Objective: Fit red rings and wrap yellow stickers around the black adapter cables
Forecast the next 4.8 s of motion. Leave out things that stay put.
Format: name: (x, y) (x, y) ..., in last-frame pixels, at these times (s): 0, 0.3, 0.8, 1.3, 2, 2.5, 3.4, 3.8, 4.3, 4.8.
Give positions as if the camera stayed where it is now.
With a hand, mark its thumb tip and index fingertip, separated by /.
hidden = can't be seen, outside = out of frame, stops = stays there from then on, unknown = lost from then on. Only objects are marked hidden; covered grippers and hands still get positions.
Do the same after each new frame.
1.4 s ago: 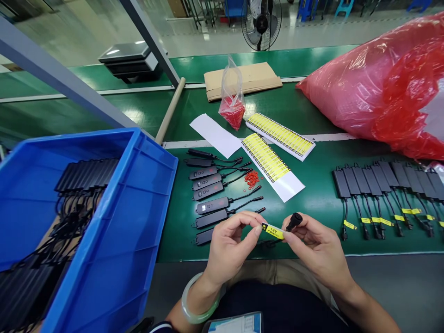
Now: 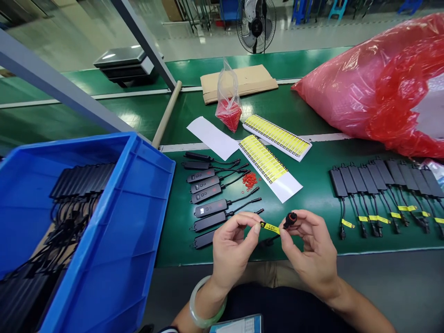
black adapter with cable: (274, 238) (281, 235) (331, 176) (320, 180) stops
black adapter with cable: (205, 240) (205, 240) (205, 240) (205, 240) (204, 241) (247, 247) (260, 262) (264, 260) (265, 259) (262, 238)
yellow sticker: (271, 228) (278, 235) hidden hidden hidden (333, 217) stops
yellow sticker: hidden hidden hidden hidden (305, 188) (283, 190) (294, 177) (269, 223) (265, 219) (263, 230)
left hand: (258, 224)/(257, 226) (274, 226)/(272, 237) (270, 216)/(269, 224) (296, 216)/(294, 194) (246, 229)/(246, 224) (261, 228)/(260, 232) (271, 235)/(273, 239) (267, 231)/(267, 222) (273, 234)/(273, 227) (271, 237)/(277, 232)
right hand: (281, 231)/(292, 213) (283, 238)/(288, 219) (329, 191)/(311, 194) (288, 171)/(287, 165) (318, 198)/(318, 198) (276, 222)/(281, 198) (290, 205)/(294, 183) (283, 224)/(285, 226) (271, 222)/(281, 221) (270, 223)/(272, 217)

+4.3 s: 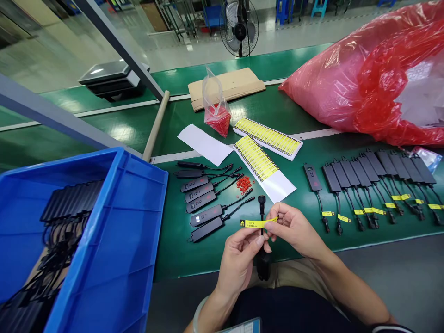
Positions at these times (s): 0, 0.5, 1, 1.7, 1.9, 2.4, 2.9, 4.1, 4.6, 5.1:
black adapter with cable: (262, 263) (258, 241) (260, 240) (264, 244) (264, 245) (263, 245) (261, 244) (307, 184) (309, 189) (309, 189)
yellow sticker: (257, 223) (255, 234) (261, 234) (260, 229) (260, 229) (260, 230) (259, 230) hidden (333, 224) (333, 224)
left hand: (265, 238)/(265, 230) (264, 240)/(270, 235) (249, 240)/(250, 241) (247, 230)/(248, 235) (248, 230)/(249, 235) (247, 228)/(249, 233) (247, 228)/(247, 234) (223, 218)/(226, 230) (274, 211)/(274, 201) (282, 208)/(281, 192)
right hand: (261, 226)/(273, 224) (262, 227)/(264, 220) (268, 225)/(267, 227) (267, 230)/(270, 231) (267, 232)/(271, 235) (266, 232)/(271, 236) (264, 230)/(269, 233) (295, 184)/(282, 185) (285, 176)/(281, 171) (279, 191)/(265, 182)

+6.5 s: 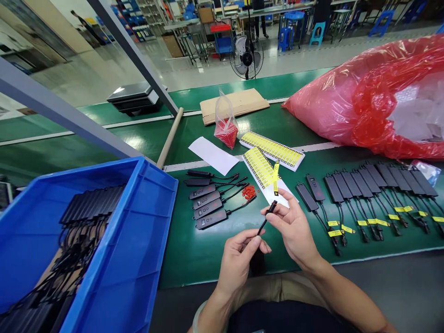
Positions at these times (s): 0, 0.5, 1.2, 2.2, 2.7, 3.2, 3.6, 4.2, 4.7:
black adapter with cable: (257, 259) (259, 267) (262, 263) (260, 242) (261, 244) (259, 241) (260, 241) (260, 247) (262, 246)
yellow sticker: (276, 178) (281, 190) (258, 223) (258, 233) (257, 231) (257, 228) (258, 228) (258, 233) (260, 234)
left hand: (258, 236)/(265, 233) (256, 234)/(259, 228) (262, 238)/(261, 230) (248, 239)/(248, 240) (247, 230)/(248, 235) (248, 226)/(248, 230) (248, 224)/(249, 229) (247, 228)/(248, 234) (254, 233)/(249, 221)
right hand: (265, 214)/(274, 192) (290, 206)/(287, 201) (263, 227)/(275, 226) (264, 231)/(267, 232) (265, 232)/(268, 233) (264, 232)/(269, 233) (264, 231)/(270, 234) (264, 236)/(268, 238) (269, 236)/(276, 222)

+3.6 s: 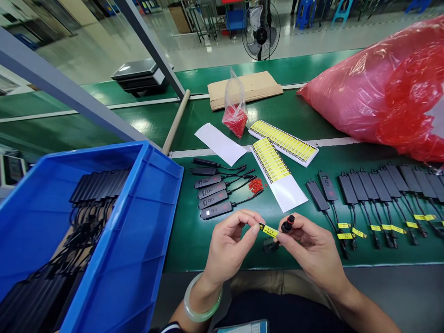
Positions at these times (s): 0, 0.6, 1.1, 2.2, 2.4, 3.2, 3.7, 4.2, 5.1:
black adapter with cable: (271, 245) (270, 255) (273, 256) (310, 191) (321, 186) (328, 192) stops
black adapter with white label: (216, 210) (216, 210) (216, 210) (216, 210) (216, 210) (216, 210) (228, 214) (260, 239) (272, 262)
yellow sticker: (270, 231) (270, 236) (273, 237) (330, 231) stops
yellow sticker: hidden hidden hidden hidden hidden (273, 193) (285, 190) (282, 179) (261, 228)
left hand: (258, 224)/(258, 230) (257, 229)/(258, 236) (266, 236)/(260, 222) (285, 210)/(288, 198) (287, 211)/(289, 198) (286, 219)/(289, 204) (233, 218)/(233, 211) (267, 236)/(274, 237) (267, 232)/(264, 221)
right hand: (276, 234)/(281, 237) (275, 239)/(280, 242) (281, 240)/(290, 226) (299, 205)/(295, 190) (316, 202)/(309, 189) (294, 202)/(282, 196) (291, 200)/(288, 197) (269, 214)/(274, 192) (279, 232)/(285, 233)

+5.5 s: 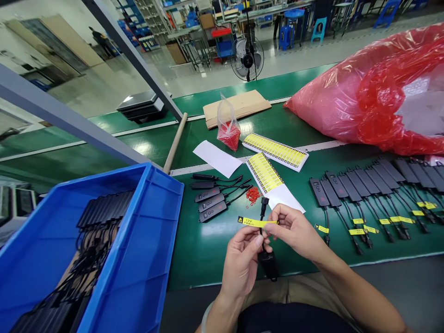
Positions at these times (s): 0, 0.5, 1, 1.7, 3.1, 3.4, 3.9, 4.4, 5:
black adapter with white label: (268, 263) (259, 242) (267, 238) (263, 243) (259, 242) (261, 242) (295, 213) (301, 205) (306, 199)
partly used yellow sticker sheet: (273, 186) (273, 186) (273, 186) (273, 186) (273, 186) (273, 186) (273, 186) (273, 186) (272, 176)
yellow sticker: (255, 222) (250, 231) (257, 233) (258, 233) (258, 230) (258, 231) (280, 202) (301, 221) (317, 237)
left hand: (263, 236)/(261, 229) (259, 240)/(259, 233) (250, 240)/(249, 234) (244, 233)/(245, 238) (244, 228)/(244, 233) (252, 231)/(249, 222) (230, 217)/(231, 227) (281, 208)/(282, 200) (288, 213)/(287, 197)
right hand: (263, 227)/(274, 226) (261, 230)/(266, 206) (264, 231)/(268, 232) (264, 232)/(266, 232) (263, 231)/(265, 232) (266, 231)/(268, 220) (291, 199)/(284, 195) unknown

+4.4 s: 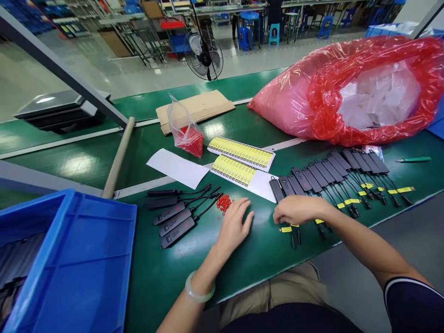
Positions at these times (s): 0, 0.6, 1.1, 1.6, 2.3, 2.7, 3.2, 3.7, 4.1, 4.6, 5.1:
black adapter with white label: (266, 210) (273, 200) stops
black adapter with cable: (178, 232) (178, 232) (178, 232) (171, 224) (246, 268) (244, 291) (241, 282) (238, 281) (236, 270) (232, 255) (232, 262)
yellow sticker: (270, 224) (289, 234) (289, 234) hidden hidden hidden hidden hidden hidden hidden hidden
yellow sticker: hidden hidden (259, 185) (239, 184) (257, 172) (268, 175) (227, 248) (228, 245) (231, 253) stops
left hand: (252, 212)/(253, 203) (261, 215)/(259, 199) (224, 213)/(224, 204) (188, 226)/(191, 221) (241, 256)/(244, 249) (236, 248)/(238, 242) (236, 253)/(235, 238) (239, 255)/(239, 244) (238, 256)/(242, 245) (216, 260)/(216, 265) (215, 257)/(215, 258)

